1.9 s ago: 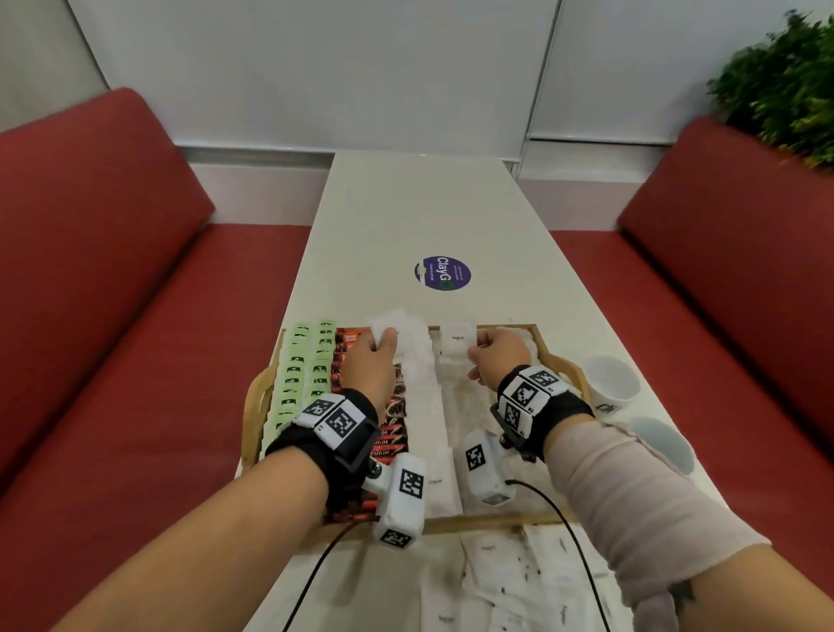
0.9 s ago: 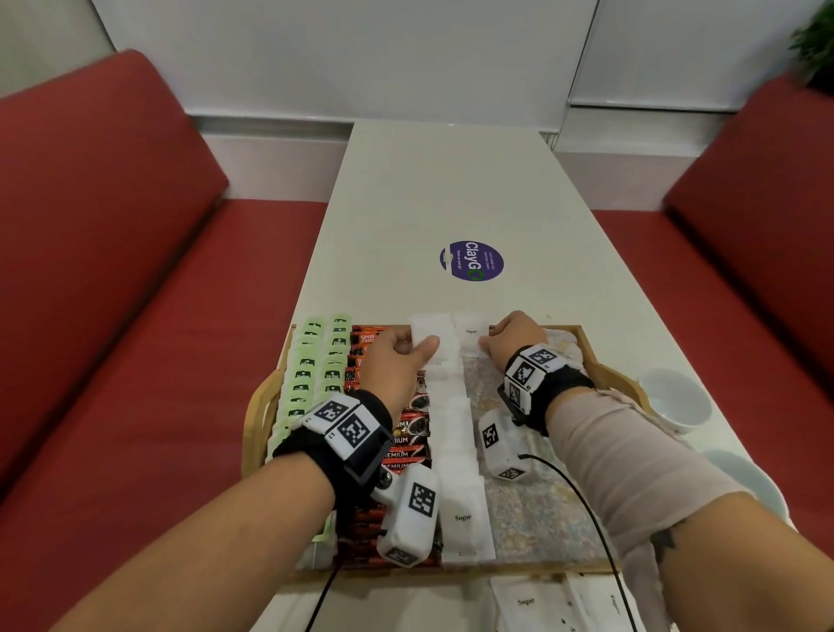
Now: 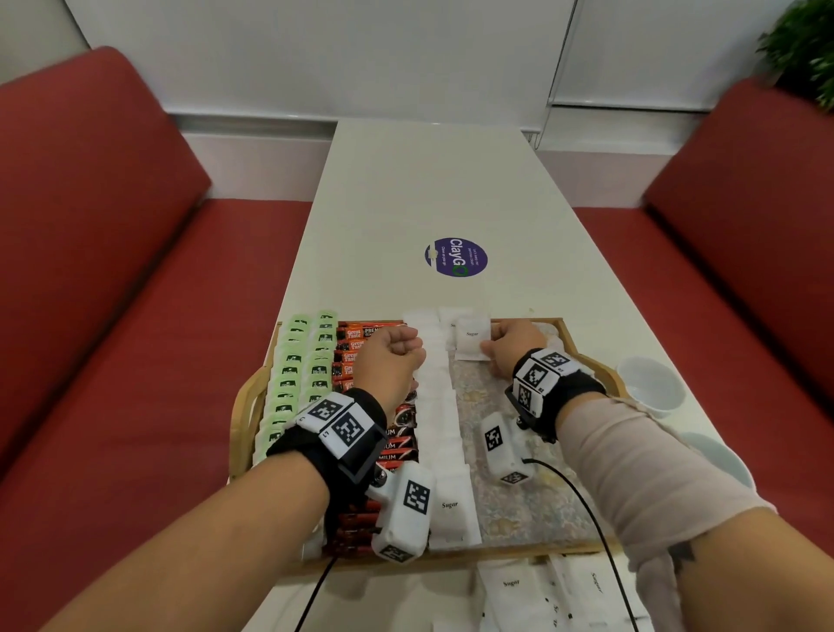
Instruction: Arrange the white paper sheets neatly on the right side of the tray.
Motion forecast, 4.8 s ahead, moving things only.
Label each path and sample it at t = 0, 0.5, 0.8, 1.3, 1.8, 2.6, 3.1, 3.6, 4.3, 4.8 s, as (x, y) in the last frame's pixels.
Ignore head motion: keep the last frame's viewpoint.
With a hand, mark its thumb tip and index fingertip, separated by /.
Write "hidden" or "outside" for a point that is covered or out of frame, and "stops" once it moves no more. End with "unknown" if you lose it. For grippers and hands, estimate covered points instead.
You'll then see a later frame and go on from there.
white sugar packet: hidden hidden hidden hidden hidden hidden hidden (513, 581) (485, 539) (459, 448)
white sugar packet: hidden hidden hidden hidden hidden hidden hidden hidden (474, 609) (450, 493)
left hand: (417, 347)/(415, 330) (414, 342)/(413, 327) (416, 345)/(415, 330) (461, 444)/(464, 432) (494, 622)/(496, 603) outside/(496, 630) outside/(496, 631) (467, 605)/(470, 581) (471, 561)/(481, 532) (465, 480)/(463, 462)
right hand: (479, 346)/(477, 349) (468, 340)/(477, 346) (466, 338)/(485, 339) (502, 417)/(519, 420) outside/(525, 572) outside/(514, 581) (540, 624)/(530, 600) (557, 600)/(547, 586) (480, 582)/(483, 482) (475, 446)/(482, 445)

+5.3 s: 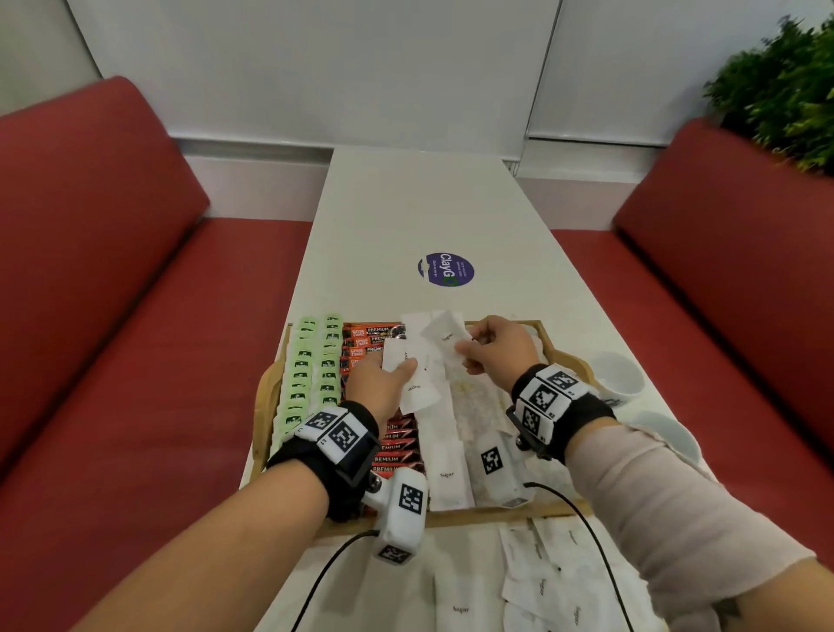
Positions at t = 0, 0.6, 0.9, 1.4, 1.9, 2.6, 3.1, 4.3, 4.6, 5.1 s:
white sugar packet: (401, 356) (405, 338) (395, 336) (399, 335) (415, 337) (457, 322) (455, 348) (450, 332) stops
white sugar packet: (417, 390) (414, 371) (404, 370) (407, 371) (412, 376) (414, 374) (411, 375) (437, 371) (448, 364) (449, 354)
left hand: (412, 358)/(415, 354) (420, 340)/(421, 336) (402, 339)/(405, 335) (404, 339)/(409, 334) (407, 341)/(416, 337) (409, 343)/(402, 331) (405, 342)/(403, 334) (415, 368)/(419, 351) (447, 375)/(441, 369) (431, 347)/(433, 348)
right hand: (459, 346)/(469, 343) (432, 359)/(441, 351) (463, 328)/(475, 320) (457, 342)/(463, 333) (432, 315)/(432, 317) (468, 321)/(470, 322) (465, 349)/(469, 355) (436, 374)/(445, 377) (440, 354)/(432, 353) (455, 349)/(458, 359)

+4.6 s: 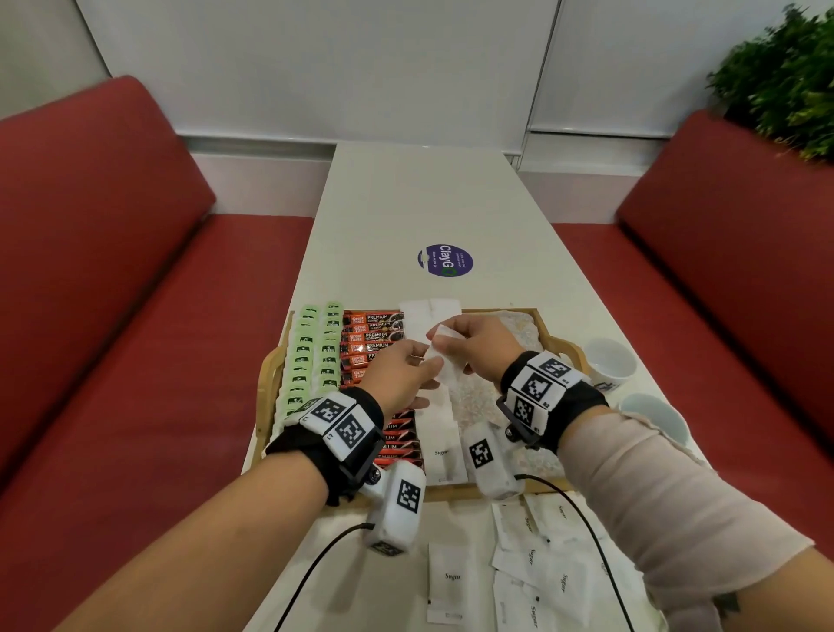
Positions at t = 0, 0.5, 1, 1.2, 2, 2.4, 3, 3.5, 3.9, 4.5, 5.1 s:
white sugar packet: (443, 347) (445, 338) (463, 344) (455, 342) stops
bunch of white sugar packets: hidden hidden hidden hidden (514, 566) (514, 566) (514, 566) (462, 564) (455, 566) (451, 530) (431, 525)
left hand: (441, 357)/(436, 352) (427, 330)/(430, 332) (415, 334)/(418, 327) (416, 333)/(418, 326) (447, 366)/(451, 360) (482, 461)/(482, 453) (464, 569)/(433, 516) (452, 592)/(429, 575) (459, 572)/(441, 598) (448, 564)/(446, 555) (422, 581)/(420, 567)
right hand: (435, 337)/(428, 336) (451, 333)/(454, 343) (470, 344)/(474, 348) (463, 342)/(468, 345) (480, 347)/(491, 353) (511, 451)/(527, 450) outside/(553, 549) outside/(477, 574) outside/(450, 579) (463, 605)/(493, 581) (437, 574)/(438, 552)

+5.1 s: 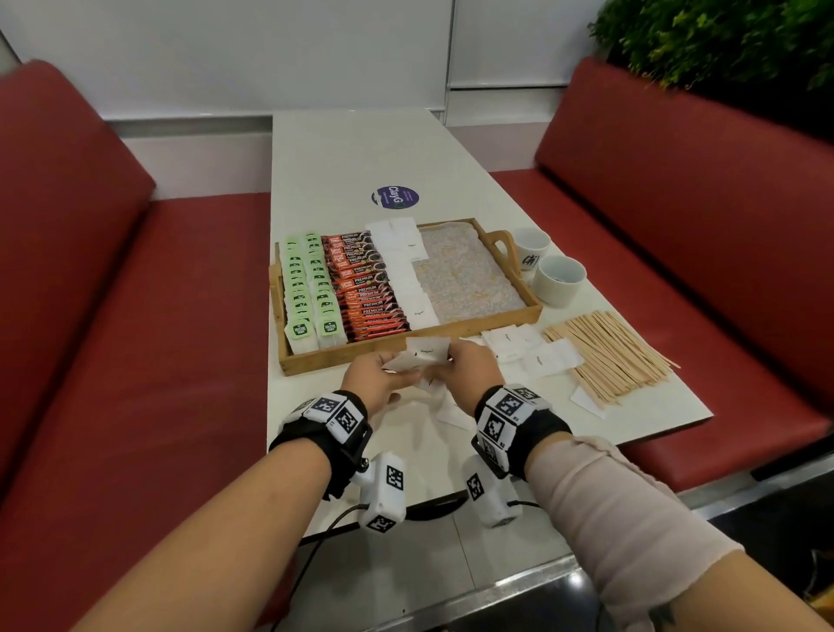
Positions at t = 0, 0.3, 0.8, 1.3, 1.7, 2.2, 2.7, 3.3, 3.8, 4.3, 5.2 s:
bunch of white sugar packets: (420, 356) (408, 365) (413, 360) (418, 307) (423, 293) (415, 275) (403, 261) (379, 250) (378, 255) (387, 263) (388, 265)
white sugar packet: hidden hidden hidden hidden hidden hidden (441, 228) (423, 247) (413, 251) (415, 238) hidden
left hand: (420, 374)/(417, 362) (411, 390)/(400, 356) (414, 362)/(406, 349) (416, 292)/(440, 297) (434, 286)/(454, 287) (443, 270)/(432, 260) (421, 246)/(417, 243) (389, 236)/(387, 235) (388, 240)/(384, 239) (401, 250)/(394, 244) (395, 249)/(388, 244)
right hand: (429, 368)/(427, 360) (437, 369)/(422, 361) (427, 369)/(426, 347) (430, 306)/(438, 287) (447, 279)/(457, 279) (445, 280)/(455, 275) (452, 240)/(463, 234) (430, 239)/(431, 234) (420, 247)/(422, 240) (397, 217)/(399, 224) (434, 229)/(429, 231)

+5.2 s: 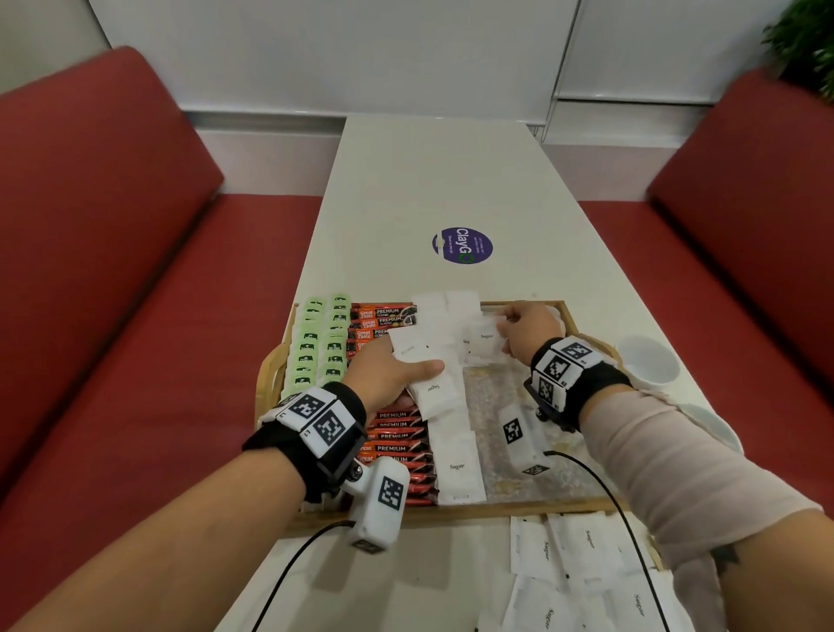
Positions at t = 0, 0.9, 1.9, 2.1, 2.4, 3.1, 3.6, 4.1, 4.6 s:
bunch of white sugar packets: (429, 366) (424, 364) (433, 345) (430, 340) (434, 339) (410, 323) (408, 325) (427, 347) (445, 364)
white sugar packet: (482, 339) (473, 354) hidden hidden hidden hidden hidden hidden hidden
white sugar packet: hidden hidden hidden hidden (456, 353) (487, 367) (474, 367) (481, 382) (481, 382)
left hand: (440, 361)/(433, 348) (435, 354)/(429, 340) (407, 329)/(439, 335) (415, 334)/(435, 333) (426, 346)/(431, 322) (411, 330)/(413, 310) (416, 334)/(414, 320) (432, 345)/(430, 332) (452, 366)/(461, 364)
right hand: (504, 320)/(496, 319) (483, 337)/(488, 334) (467, 333)/(474, 334) (471, 319)/(472, 334) (468, 353)/(474, 326) (494, 347)/(492, 344) (480, 340)/(487, 335) (450, 349)/(456, 348) (464, 359)/(454, 337)

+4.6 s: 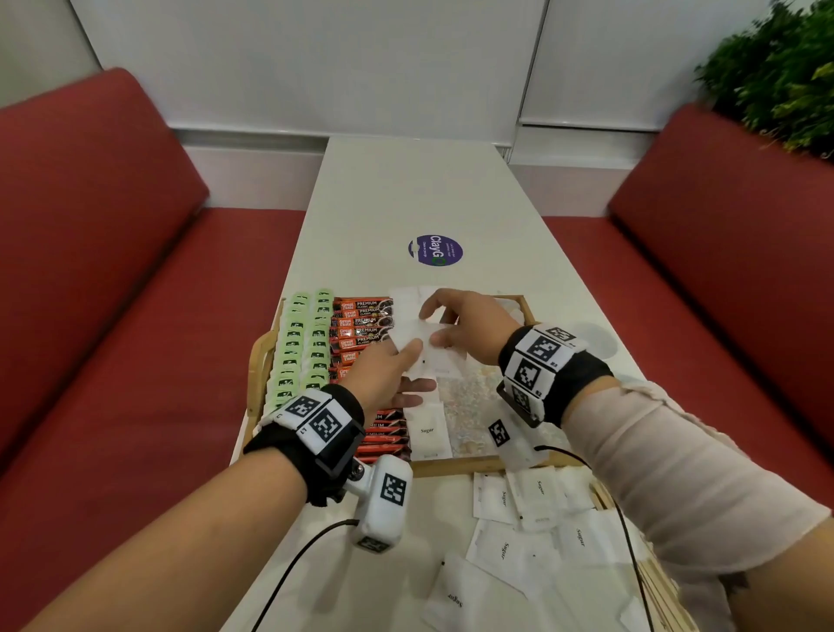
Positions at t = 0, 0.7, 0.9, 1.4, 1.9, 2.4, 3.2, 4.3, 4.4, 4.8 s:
bunch of white sugar packets: (414, 339) (388, 321) (386, 321) (400, 325) (432, 330) (458, 355) (450, 365) stops
white sugar packet: hidden (452, 324) (455, 351) (444, 355) (450, 360) hidden hidden hidden hidden hidden
small bunch of white sugar packets: (503, 554) (503, 554) (503, 554) (503, 554) (503, 554) (503, 554) (503, 554) (488, 508) (487, 513) (473, 530)
left hand: (420, 339)/(428, 339) (390, 321)/(396, 316) (388, 324)/(394, 319) (398, 342)/(401, 329) (432, 342)/(422, 337) (409, 329)/(405, 320) (418, 343)/(421, 333) (484, 488)/(478, 485) (484, 493)/(482, 503) (474, 504)/(459, 518)
right hand: (430, 335)/(422, 317) (471, 325)/(473, 334) (472, 350)/(471, 356) (462, 351)/(471, 364) (446, 333)/(454, 340) (470, 362)/(476, 366) (464, 364)/(482, 375) (509, 527)/(496, 486) (498, 531)/(485, 485) (500, 547)/(475, 519)

